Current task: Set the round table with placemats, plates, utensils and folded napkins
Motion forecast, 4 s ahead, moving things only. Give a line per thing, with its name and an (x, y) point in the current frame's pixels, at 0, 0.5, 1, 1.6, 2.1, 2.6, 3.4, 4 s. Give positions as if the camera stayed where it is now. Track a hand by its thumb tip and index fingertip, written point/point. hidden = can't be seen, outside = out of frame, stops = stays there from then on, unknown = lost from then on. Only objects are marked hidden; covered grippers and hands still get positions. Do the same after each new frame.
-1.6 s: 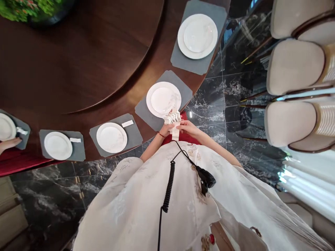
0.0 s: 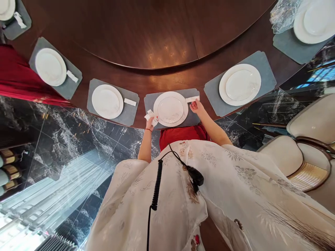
bunch of white chopstick rests: (151, 117) (150, 121) (181, 112) (163, 123) (150, 110) (147, 118) (148, 127) (150, 126)
white chopstick rest: (192, 99) (191, 99) (127, 101) stops
white chopstick rest: hidden hidden hidden (187, 130) (187, 104) (188, 99) stops
left hand: (155, 115)/(152, 112) (153, 119)/(151, 117) (181, 114)/(182, 113) (165, 119)/(168, 118) (153, 108)/(151, 107) (149, 113)/(148, 114) (149, 123)/(150, 124) (149, 122)/(150, 123)
right hand: (195, 97)/(193, 101) (193, 98)/(191, 99) (187, 109)/(187, 109) (188, 119)/(188, 122) (183, 105)/(184, 106) (186, 102)/(187, 101) (191, 104)/(189, 100) (189, 101)/(188, 97)

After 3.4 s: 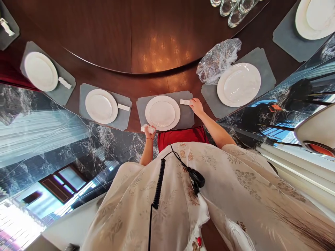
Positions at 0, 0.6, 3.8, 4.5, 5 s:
bunch of white chopstick rests: (148, 129) (149, 128) hidden (230, 86) (246, 76)
white chopstick rest: (185, 102) (184, 101) (192, 103) stops
white chopstick rest: hidden hidden (262, 73) (310, 64) (310, 64)
right hand: (191, 105)/(188, 101) (189, 102)/(187, 98) (240, 73)/(238, 66) (241, 72)/(236, 71) (303, 50)/(295, 54)

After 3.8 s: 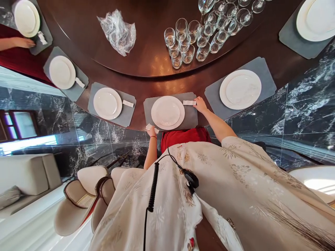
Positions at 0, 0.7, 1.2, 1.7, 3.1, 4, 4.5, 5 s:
bunch of white chopstick rests: hidden (179, 109) (194, 108) (181, 114) hidden (206, 93) (184, 115) (181, 118)
white chopstick rest: hidden hidden (277, 99) (257, 84) (202, 93) stops
white chopstick rest: hidden hidden hidden hidden hidden (257, 74) (218, 90) (221, 85)
right hand: (193, 106)/(193, 100) (188, 102)/(187, 102) (223, 103)/(220, 105) (216, 96)/(216, 99) (215, 94)/(211, 87) (243, 82)/(239, 82) (212, 94)/(213, 96) (217, 87)/(214, 89)

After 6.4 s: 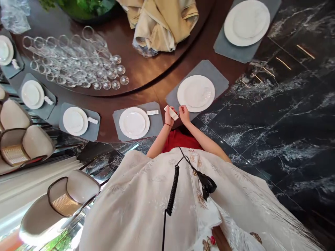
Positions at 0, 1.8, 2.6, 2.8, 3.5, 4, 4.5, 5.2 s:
bunch of white chopstick rests: (172, 113) (141, 133) (139, 133) (139, 134) hidden hidden hidden hidden
white chopstick rest: hidden hidden hidden hidden (169, 97) (211, 77) (206, 80) (206, 78)
left hand: (166, 104)/(173, 108) (147, 132)/(146, 133) (146, 132)/(144, 132) (144, 133)/(143, 133) (159, 102)/(163, 96) (178, 110)/(174, 107) (175, 118)/(175, 119) (181, 116)/(180, 116)
right hand: (176, 107)/(175, 108) (185, 107)/(186, 105) (174, 117)/(173, 117) (173, 118)/(172, 117) (176, 109)/(175, 109) (206, 84)/(206, 87) (206, 83)/(205, 83) (209, 78)/(212, 76)

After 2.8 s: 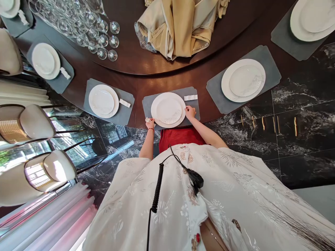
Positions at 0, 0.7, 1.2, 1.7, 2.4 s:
white chopstick rest: hidden (204, 86) (249, 71) (237, 73) (237, 71)
left hand: (154, 119)/(152, 119) (180, 90)/(185, 84) (193, 101)/(189, 97) (188, 109)/(188, 110) (194, 108)/(194, 108)
right hand: (186, 109)/(184, 107) (196, 100)/(193, 99) (231, 78)/(229, 81) (228, 76)/(227, 76) (234, 72)/(236, 70)

